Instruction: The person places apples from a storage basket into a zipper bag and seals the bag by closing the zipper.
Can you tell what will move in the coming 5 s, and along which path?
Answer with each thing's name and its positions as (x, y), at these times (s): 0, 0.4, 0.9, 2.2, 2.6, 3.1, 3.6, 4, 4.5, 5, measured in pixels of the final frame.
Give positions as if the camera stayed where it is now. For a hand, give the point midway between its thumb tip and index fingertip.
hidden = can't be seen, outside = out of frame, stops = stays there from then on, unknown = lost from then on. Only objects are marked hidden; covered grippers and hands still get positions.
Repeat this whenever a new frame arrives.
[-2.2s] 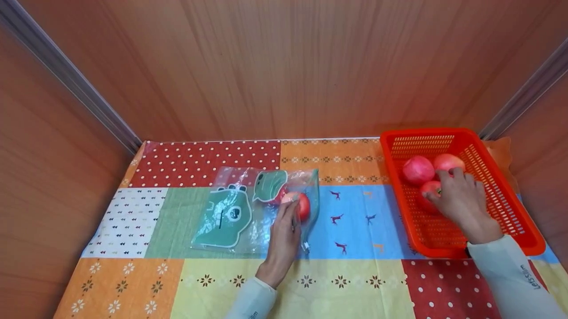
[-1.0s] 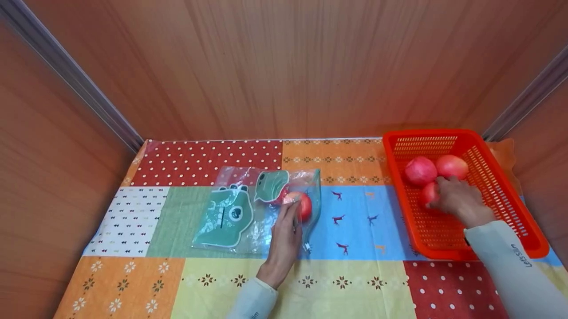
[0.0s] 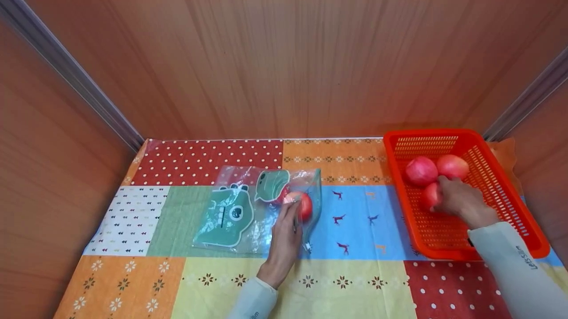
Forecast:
red-yellow apple: (434, 194) (434, 192) (429, 186) (396, 185) (379, 191) (361, 200) (347, 205) (335, 207) (326, 209) (322, 210)

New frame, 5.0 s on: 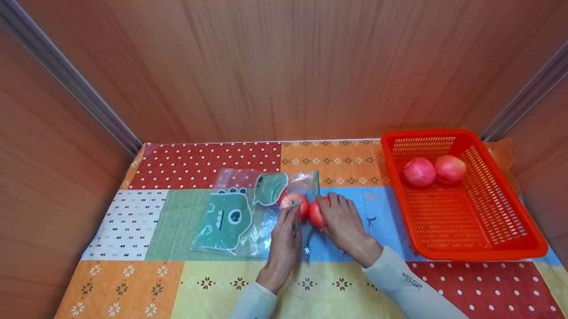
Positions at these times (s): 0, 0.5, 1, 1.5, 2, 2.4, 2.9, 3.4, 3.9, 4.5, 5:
red-yellow apple: (320, 212) (315, 211) (310, 211) (306, 212) (301, 213) (298, 213) stops
red-yellow apple: (295, 206) (289, 205) (283, 207) (275, 209) (268, 211) (265, 211) stops
red-yellow apple: (279, 196) (273, 192) (266, 189) (260, 185) (255, 184) stops
right hand: (315, 214) (310, 212) (304, 212) (298, 212) (294, 212) (291, 212) (291, 210) (294, 211) (321, 202) (348, 192) (370, 186)

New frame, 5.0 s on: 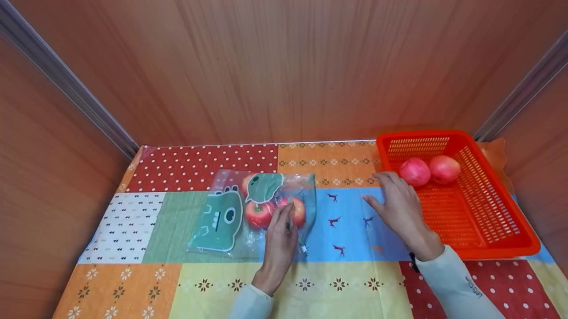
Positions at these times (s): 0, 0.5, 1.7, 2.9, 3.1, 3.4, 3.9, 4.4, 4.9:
right hand: (366, 187) (385, 179) (409, 169) (404, 172) (405, 174) (405, 179) (406, 182) (406, 178) (409, 176)

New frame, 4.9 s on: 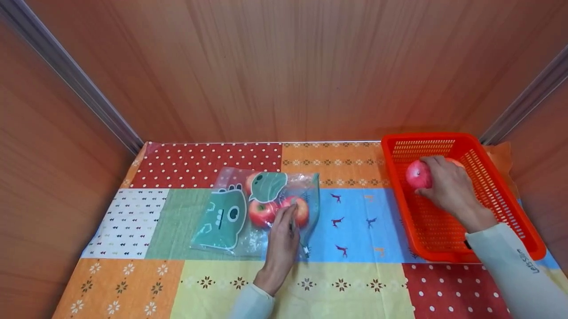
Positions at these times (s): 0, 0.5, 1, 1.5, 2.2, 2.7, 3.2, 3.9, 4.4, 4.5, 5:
red-yellow apple: (296, 211) (296, 211) (296, 211) (296, 211) (296, 211) (296, 211) (296, 211) (291, 210) (284, 206) (282, 205) (278, 202)
pinkish-red apple: (421, 175) (414, 173) (395, 175) (376, 184) (351, 202) (336, 209) (323, 213) (317, 214) (309, 213) stops
red-yellow apple: (263, 212) (263, 212) (263, 212) (263, 212) (263, 212) (263, 212) (263, 212) (261, 213) (255, 214) (254, 214) (251, 213)
right hand: (414, 177) (409, 176) (391, 180) (371, 190) (345, 206) (330, 213) (317, 216) (311, 216) (302, 214) (300, 214) (297, 212)

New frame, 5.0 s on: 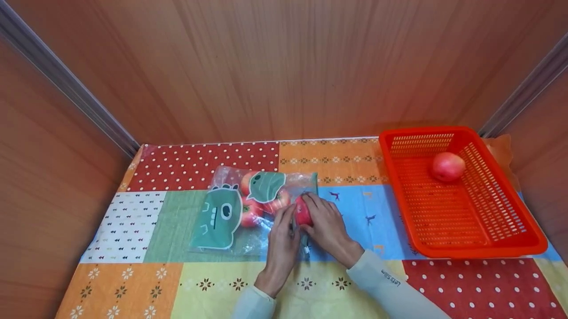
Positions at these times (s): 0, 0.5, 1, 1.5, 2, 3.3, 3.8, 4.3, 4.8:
right hand: (296, 211) (295, 209) (293, 206) (292, 204) (298, 205) (367, 193) (400, 183) (433, 169) (444, 163)

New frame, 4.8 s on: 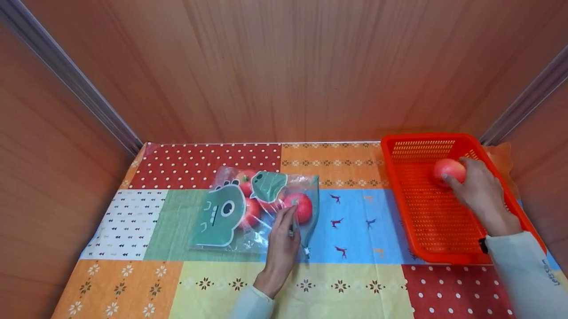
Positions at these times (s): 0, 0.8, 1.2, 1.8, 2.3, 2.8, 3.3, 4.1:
red-orange apple: (449, 173) (448, 173) (448, 173) (447, 172) (446, 172) (444, 177) (439, 181) (435, 182)
right hand: (446, 170) (448, 168) (446, 170) (448, 174) (447, 173) (443, 175) (432, 181) (427, 181)

